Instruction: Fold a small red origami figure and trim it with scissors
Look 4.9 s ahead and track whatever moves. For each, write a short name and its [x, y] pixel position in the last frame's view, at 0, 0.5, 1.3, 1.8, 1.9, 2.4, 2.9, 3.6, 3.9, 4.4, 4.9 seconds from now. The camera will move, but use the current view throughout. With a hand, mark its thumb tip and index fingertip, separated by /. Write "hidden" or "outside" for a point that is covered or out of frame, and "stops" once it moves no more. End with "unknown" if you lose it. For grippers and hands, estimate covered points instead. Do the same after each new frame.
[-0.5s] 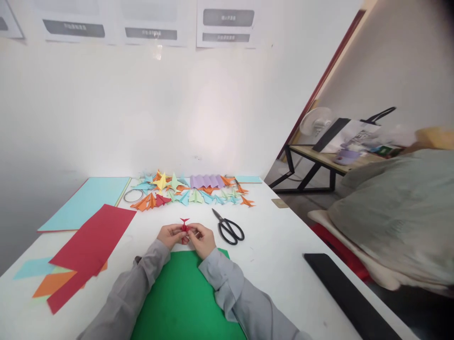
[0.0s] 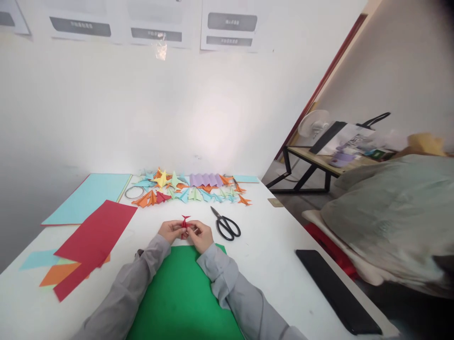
black scissors: [224, 224] [224, 224] [224, 224] [224, 224] [224, 224] [220, 220] [207, 236] [207, 241] [200, 246] stops
left hand: [187, 229]/[188, 225] [187, 229]/[187, 224] [189, 227]/[190, 221] [190, 227]/[189, 220] [190, 226]/[188, 220] [191, 223]/[189, 221] [189, 220]/[186, 216] stops
right hand: [188, 228]/[185, 224] [188, 227]/[185, 224] [192, 226]/[190, 225] [194, 227]/[189, 225] [202, 225]/[197, 222] [223, 227]/[222, 220] [204, 228]/[197, 228] [202, 228]/[193, 233] [195, 230]/[182, 240] stops

